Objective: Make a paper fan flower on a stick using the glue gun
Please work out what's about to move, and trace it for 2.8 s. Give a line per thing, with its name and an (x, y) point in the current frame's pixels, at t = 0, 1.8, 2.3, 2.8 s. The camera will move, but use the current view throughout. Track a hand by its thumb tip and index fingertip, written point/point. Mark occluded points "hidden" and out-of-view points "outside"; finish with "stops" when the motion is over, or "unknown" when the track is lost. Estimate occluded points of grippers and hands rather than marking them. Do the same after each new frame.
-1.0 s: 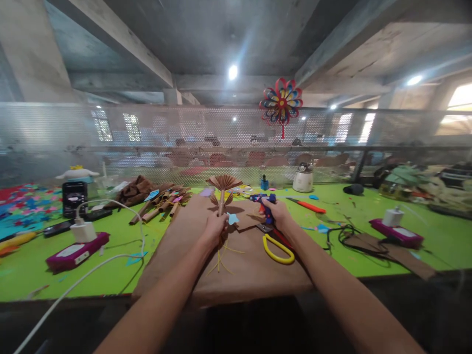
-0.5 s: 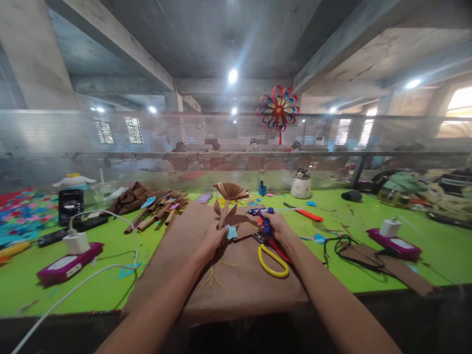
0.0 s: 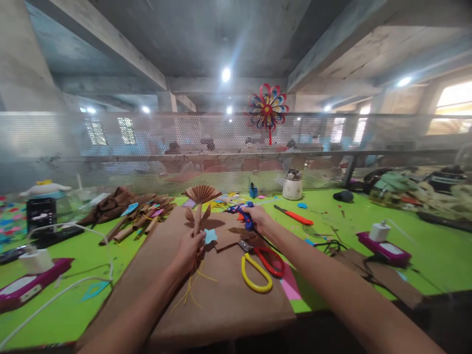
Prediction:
brown paper fan flower on a stick: hidden (189, 218) (180, 220) (184, 218)
blue glue gun: (244, 214) (262, 231) (267, 224) (263, 222)
right hand: (242, 209)/(243, 209) (262, 223)/(264, 224) stops

